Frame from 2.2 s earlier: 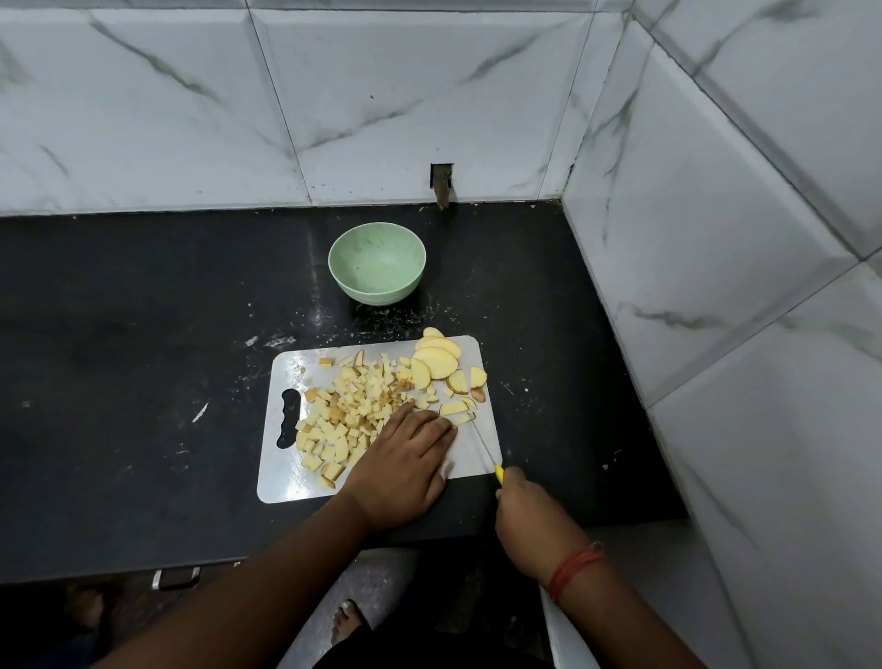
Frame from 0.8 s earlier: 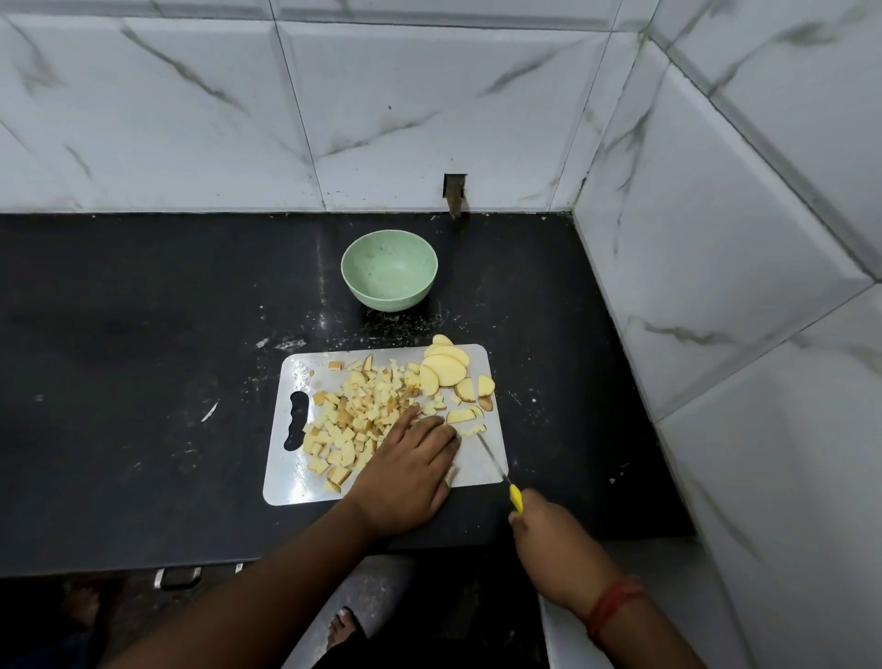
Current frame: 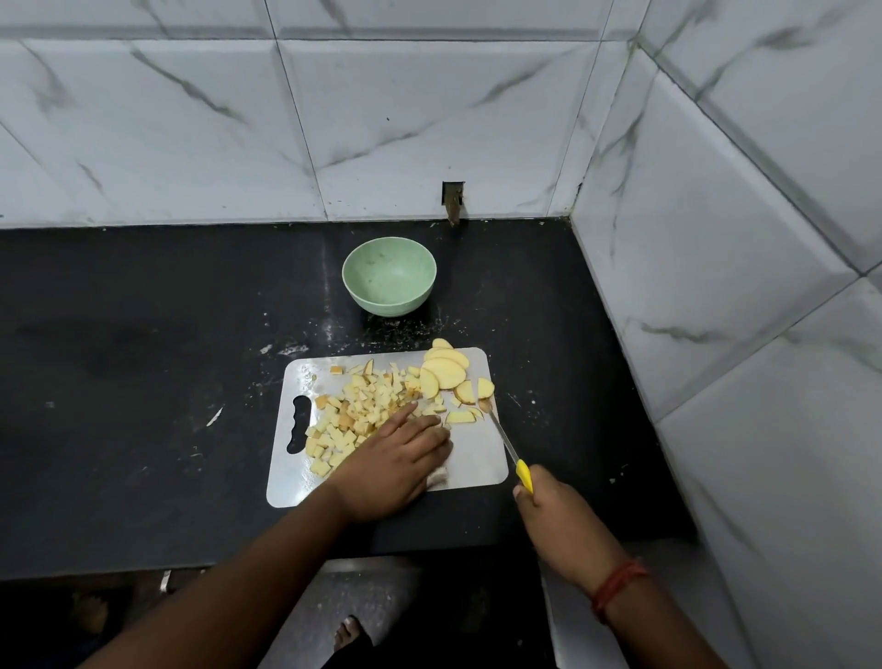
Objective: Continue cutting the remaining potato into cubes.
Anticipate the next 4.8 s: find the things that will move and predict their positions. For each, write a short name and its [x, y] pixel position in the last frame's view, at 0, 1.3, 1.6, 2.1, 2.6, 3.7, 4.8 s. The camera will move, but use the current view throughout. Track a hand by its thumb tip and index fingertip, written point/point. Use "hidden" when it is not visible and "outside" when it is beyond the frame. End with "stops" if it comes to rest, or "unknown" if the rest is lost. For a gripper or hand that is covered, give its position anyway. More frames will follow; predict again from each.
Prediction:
yellow-handled knife: [518, 462] [500, 454] [496, 450] [495, 449] [494, 449] [504, 456] [510, 468]
left hand: [437, 467]/[445, 439] [470, 462]/[450, 423] [472, 461]/[451, 425] [472, 455]/[456, 423] [471, 469]/[461, 436] [464, 465]/[451, 448] [463, 470]/[457, 430]
right hand: [515, 482]/[524, 498] [516, 479]/[515, 473] [510, 475]/[509, 470] [505, 475]/[507, 469] [504, 473]/[505, 473] [506, 476]/[514, 482] [509, 489]/[521, 500]

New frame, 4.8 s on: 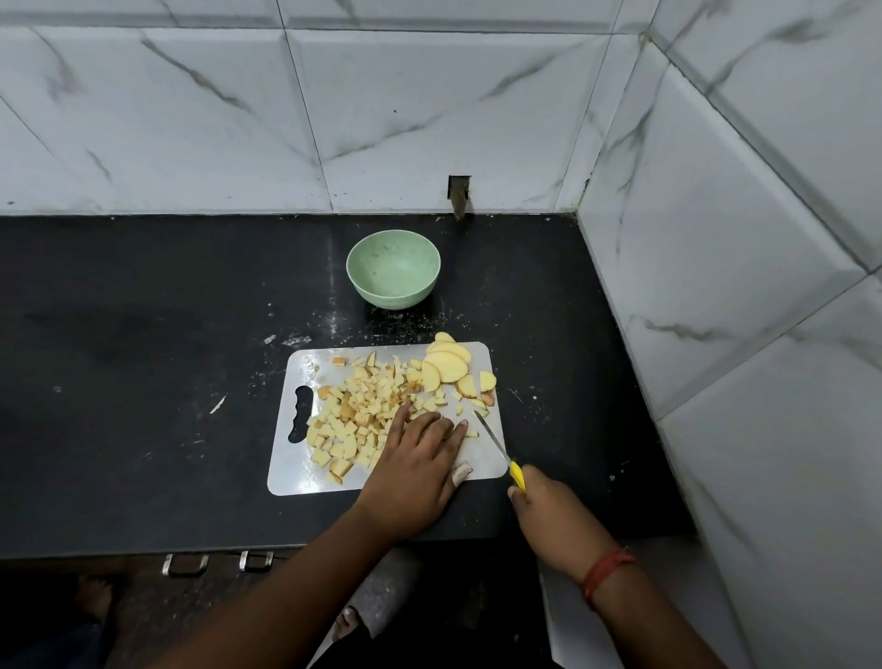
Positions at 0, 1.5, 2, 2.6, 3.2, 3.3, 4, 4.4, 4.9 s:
yellow-handled knife: [510, 462] [499, 482] [525, 454] [526, 450] [512, 470] [511, 471] [520, 484] [538, 456] [525, 451]
left hand: [463, 463]/[457, 424] [458, 464]/[453, 432] [484, 465]/[478, 431] [490, 453]/[479, 416] [467, 461]/[472, 428] [467, 461]/[471, 429] [473, 454]/[467, 429] [473, 450]/[467, 420] [482, 441]/[472, 409]
right hand: [508, 482]/[520, 494] [505, 511]/[509, 521] [518, 476]/[525, 487] [518, 471]/[527, 486] [510, 492]/[522, 502] [509, 491]/[520, 501] [518, 507]/[532, 522] [527, 479]/[535, 494] [518, 472]/[526, 487]

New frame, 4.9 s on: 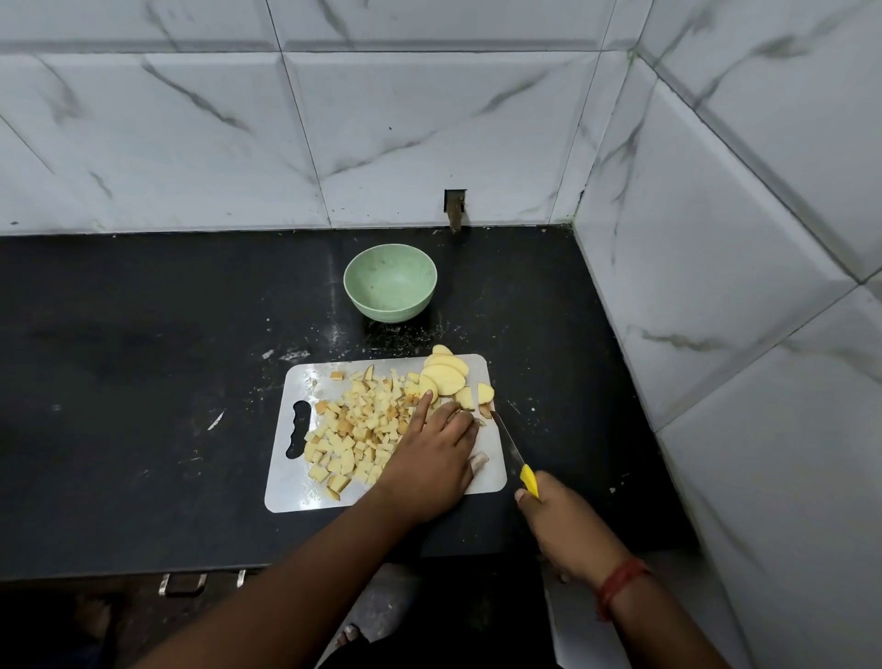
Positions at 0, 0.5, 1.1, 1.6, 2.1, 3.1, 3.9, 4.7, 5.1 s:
yellow-handled knife: [524, 465] [502, 464] [501, 465] [504, 484] [531, 460] [506, 456] [497, 460] [503, 478] [532, 476]
brown-skinned potato end piece: [485, 411] [485, 411] [485, 411] [485, 411] [485, 411] [473, 417] [473, 422] [478, 432] [479, 431]
right hand: [516, 486]/[525, 502] [502, 485]/[507, 490] [498, 486]/[507, 492] [502, 508]/[511, 516] [522, 482]/[530, 497] [506, 477]/[516, 484] [500, 484]/[505, 483] [504, 509]/[507, 507] [526, 498]/[531, 501]

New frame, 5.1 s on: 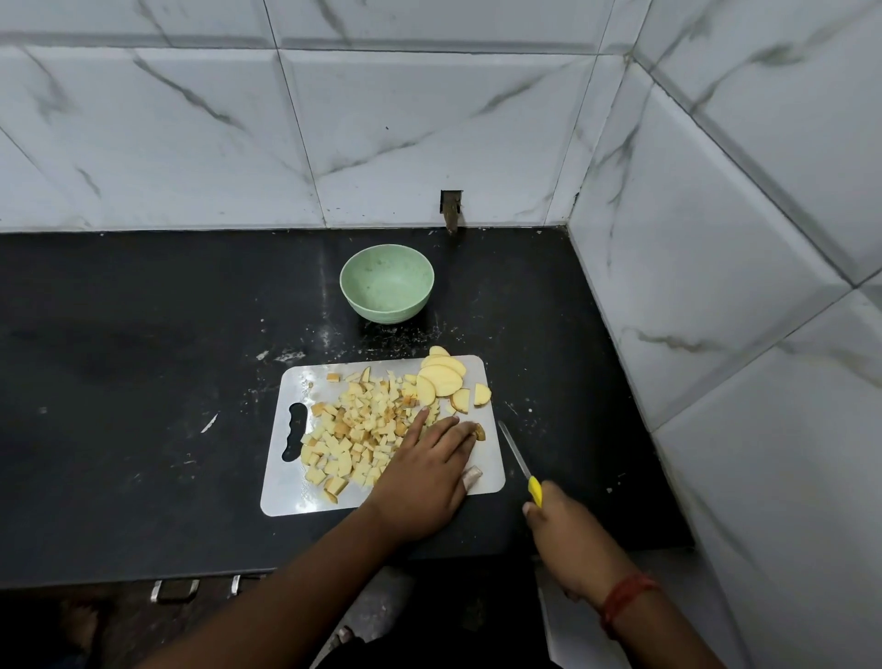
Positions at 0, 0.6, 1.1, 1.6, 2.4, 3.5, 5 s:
yellow-handled knife: [531, 477] [514, 471] [514, 473] [510, 473] [506, 472] [530, 464] [526, 442]
half-round potato slice: [481, 395] [481, 395] [481, 395] [481, 395] [481, 395] [481, 395] [483, 414]
right hand: [524, 499]/[529, 502] [512, 494]/[521, 500] [513, 494]/[523, 496] [506, 493]/[515, 500] [501, 493]/[510, 498] [521, 485]/[528, 497] [517, 462]/[524, 474]

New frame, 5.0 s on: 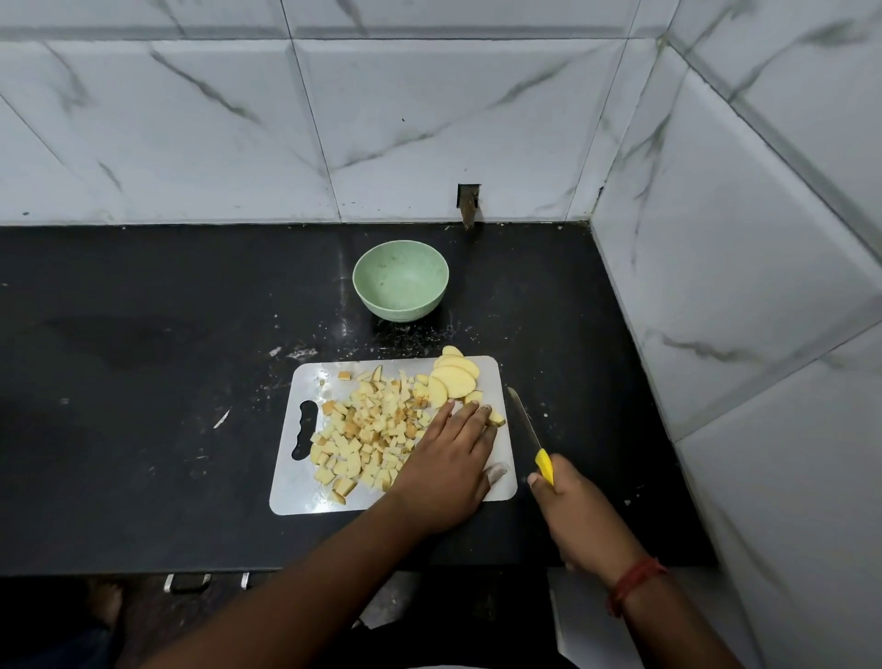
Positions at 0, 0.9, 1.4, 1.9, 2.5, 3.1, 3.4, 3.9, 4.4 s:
yellow-handled knife: [540, 450] [532, 474] [516, 458] [523, 483] [527, 472] [531, 463] [526, 447] [529, 469] [526, 476]
half-round potato slice: [496, 418] [497, 428] [493, 424] [495, 423] [501, 431] [490, 436] stops
left hand: [499, 464]/[487, 423] [491, 462]/[489, 421] [488, 465]/[485, 428] [487, 464]/[483, 429] [489, 460]/[485, 425] [472, 451]/[485, 431] [482, 472]/[486, 445] stops
right hand: [529, 471]/[536, 483] [528, 494]/[536, 501] [513, 482]/[521, 485] [518, 509]/[528, 516] [522, 494]/[530, 501] [523, 488]/[530, 499] [530, 469]/[541, 475] [532, 491]/[544, 500] [524, 497]/[536, 510]

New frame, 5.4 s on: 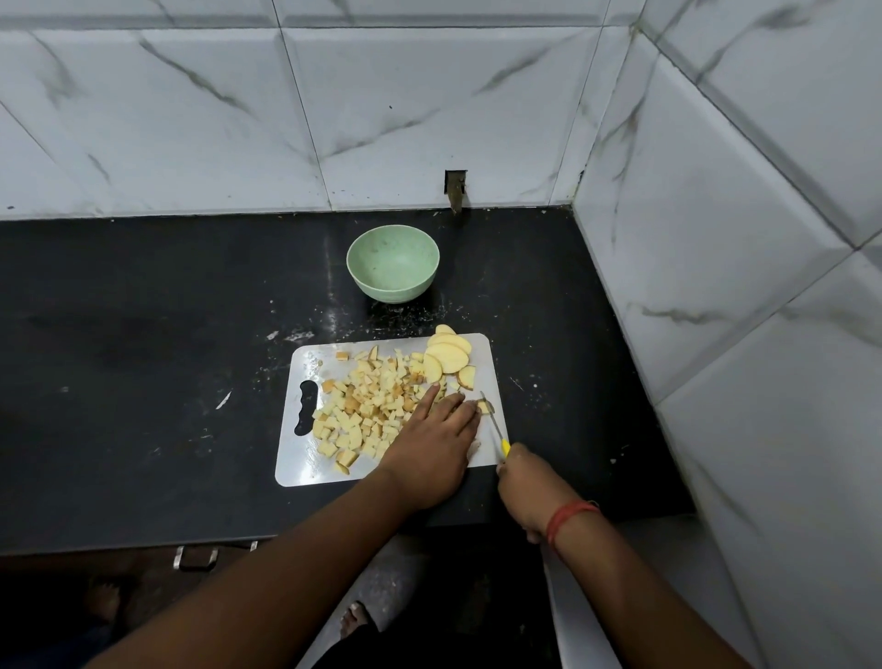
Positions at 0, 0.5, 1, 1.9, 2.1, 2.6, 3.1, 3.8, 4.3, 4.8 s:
yellow-handled knife: [503, 440] [512, 447] [500, 443] [498, 447] [495, 446] [526, 445] [529, 420] [522, 417] [504, 410] [520, 441]
half-round potato slice: [467, 377] [467, 377] [467, 377] [467, 377] [467, 377] [467, 377] [475, 379] [485, 383] stops
left hand: [474, 439]/[473, 408] [476, 439]/[477, 400] [475, 438]/[475, 400] [477, 439]/[473, 402] [476, 442]/[473, 403] [479, 436]/[476, 406] [482, 412]/[466, 381] [502, 429]/[489, 398] [485, 426]/[478, 396] [483, 426]/[478, 395]
right hand: [504, 475]/[512, 469] [509, 469]/[516, 476] [499, 471]/[503, 466] [499, 471]/[506, 468] [499, 474]/[502, 471] [518, 465]/[526, 479] [520, 440]/[527, 452] [518, 433]/[525, 441] [504, 429]/[511, 435] [517, 462]/[524, 465]

